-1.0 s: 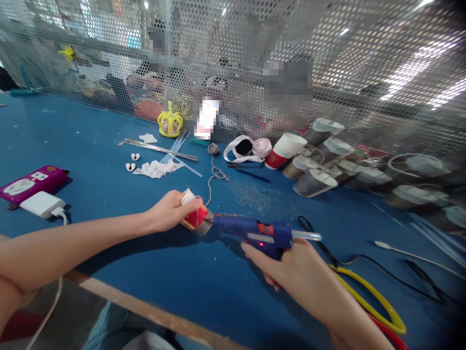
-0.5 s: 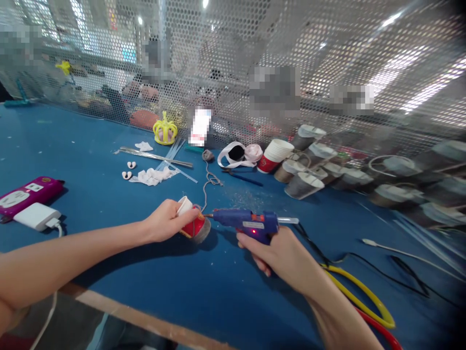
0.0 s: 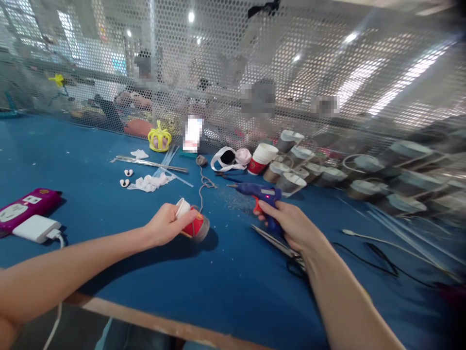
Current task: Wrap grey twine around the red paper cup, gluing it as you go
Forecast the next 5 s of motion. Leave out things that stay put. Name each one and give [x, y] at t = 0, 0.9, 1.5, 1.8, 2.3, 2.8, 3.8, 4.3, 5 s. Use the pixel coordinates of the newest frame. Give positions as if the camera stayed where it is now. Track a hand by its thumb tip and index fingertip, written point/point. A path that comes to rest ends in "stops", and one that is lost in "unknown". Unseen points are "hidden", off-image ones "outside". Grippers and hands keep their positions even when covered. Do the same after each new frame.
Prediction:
red paper cup: [193, 223] [201, 234] [203, 246] [198, 235] [198, 237] [201, 238] stops
grey twine: [202, 189] [205, 196] [209, 203] [216, 206] [217, 206] [214, 209] [213, 208] stops
left hand: [196, 213]/[191, 229] [200, 234]/[186, 247] [205, 239]/[186, 251] [206, 224]/[203, 235] [205, 224]/[201, 234] [207, 235]/[198, 249] [202, 238]/[188, 254] [201, 245]/[183, 255] [198, 248]/[182, 257]
right hand: [256, 201]/[256, 209] [210, 206]/[192, 227] [204, 224]/[207, 229] [224, 210]/[223, 215] [226, 208]/[225, 216] [218, 212]/[219, 219] [217, 214]/[218, 222] [212, 219]/[216, 227] [209, 223]/[211, 229]

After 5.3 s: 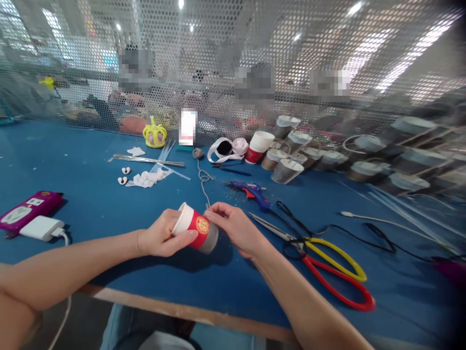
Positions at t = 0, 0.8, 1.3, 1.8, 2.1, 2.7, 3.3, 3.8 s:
red paper cup: [197, 229] [192, 208] [191, 211] [195, 216] [193, 221] [194, 224] [192, 225] [187, 207]
grey twine: [205, 194] [203, 185] [202, 184] [201, 186] [201, 190] [200, 188] [198, 177] [198, 179]
left hand: [195, 232]/[179, 242] [196, 203]/[201, 212] [196, 202]/[199, 211] [199, 217]/[201, 224] [199, 217]/[192, 229] [201, 220]/[190, 230] [198, 208]/[186, 222] [189, 196]/[185, 213]
right hand: [203, 211]/[209, 217] [203, 211]/[213, 219] [204, 212]/[210, 220] [213, 202]/[202, 203] [210, 216]/[204, 218] [211, 207]/[206, 209] [187, 196]/[180, 196] [250, 188]/[253, 192]

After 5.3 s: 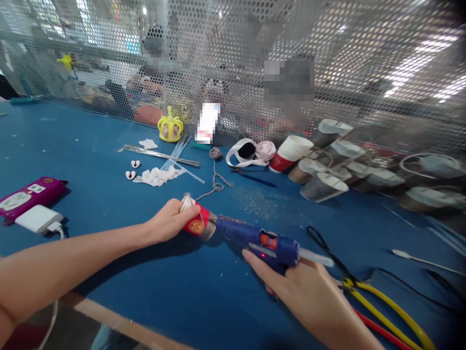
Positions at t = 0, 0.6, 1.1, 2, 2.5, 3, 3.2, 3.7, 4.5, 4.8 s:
left hand: [201, 208]/[205, 222] [202, 206]/[206, 221] [201, 207]/[205, 222] [202, 208]/[203, 224] [202, 209]/[202, 224] [202, 211]/[202, 226] [201, 211]/[198, 229] stops
right hand: [252, 243]/[247, 259] [254, 247]/[247, 256] [253, 251]/[246, 258] [255, 250]/[248, 261] [255, 248]/[249, 262] [254, 247]/[250, 260] [258, 243]/[252, 258] [257, 246]/[253, 261] [258, 251]/[254, 270] [257, 255]/[252, 266]

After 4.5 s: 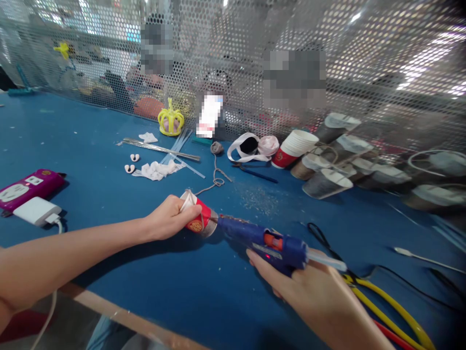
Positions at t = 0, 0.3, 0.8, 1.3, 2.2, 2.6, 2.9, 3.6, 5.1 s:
blue hot glue gun: [267, 243] [266, 245] [260, 252] [270, 236] [267, 229] [266, 228] [271, 233] [270, 234] [266, 248]
right hand: [257, 246]/[253, 265] [256, 250]/[251, 261] [256, 255]/[247, 263] [253, 242]/[258, 260] [249, 239]/[260, 259] [249, 238]/[262, 261] [250, 241]/[265, 262] [252, 244]/[265, 262] [258, 253]/[261, 274]

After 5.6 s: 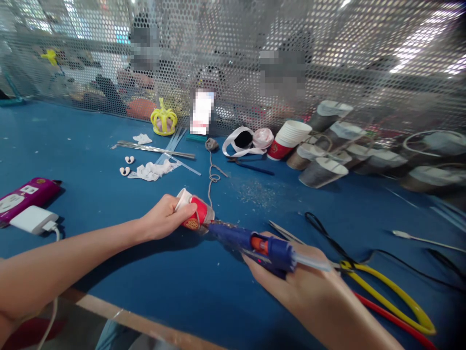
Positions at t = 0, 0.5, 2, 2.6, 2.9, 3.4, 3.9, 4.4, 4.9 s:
red paper cup: [195, 212] [196, 213] [183, 192] [194, 210] [195, 210] [203, 234] [204, 240] [204, 249] [205, 250]
blue hot glue gun: [255, 246] hidden [302, 190] [277, 186] [281, 200] stops
grey twine: [211, 183] [211, 182] [212, 179] [209, 182] [210, 181] [218, 189] [223, 194] [216, 198] [219, 202]
left hand: [197, 205]/[197, 224] [197, 207]/[194, 226] [184, 178]/[188, 190] [193, 202]/[189, 219] [193, 204]/[187, 223] [200, 223]/[181, 241] [205, 227]/[194, 245] [207, 235]/[190, 253] [209, 238]/[187, 252]

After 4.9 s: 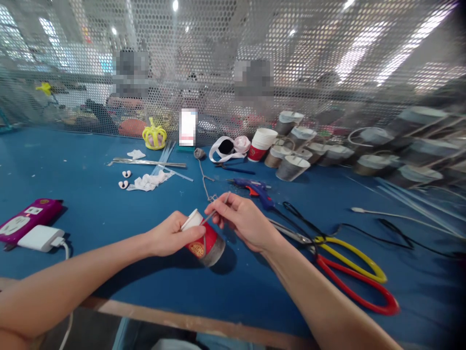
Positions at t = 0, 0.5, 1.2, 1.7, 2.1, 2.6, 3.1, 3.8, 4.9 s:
red paper cup: [205, 240] [201, 231] [204, 237] [204, 237] [202, 237] [198, 227] [198, 226] [194, 206] [197, 227]
grey twine: [210, 198] [215, 197] [214, 198] [211, 198] [210, 195] [208, 192] [207, 193] [206, 189] [197, 177]
left hand: [206, 229]/[189, 245] [203, 225]/[194, 240] [204, 239]/[188, 252] [202, 240]/[193, 258] [201, 232]/[184, 251] [195, 215]/[192, 234] [193, 213]/[193, 231] [199, 208]/[204, 212] [207, 220]/[192, 231]
right hand: [212, 201]/[214, 208] [229, 185]/[230, 193] [218, 193]/[222, 200] [212, 200]/[215, 205] [206, 201]/[210, 208] [201, 204]/[207, 210] [197, 211]/[202, 216] [207, 208]/[215, 213] [192, 178]/[182, 196]

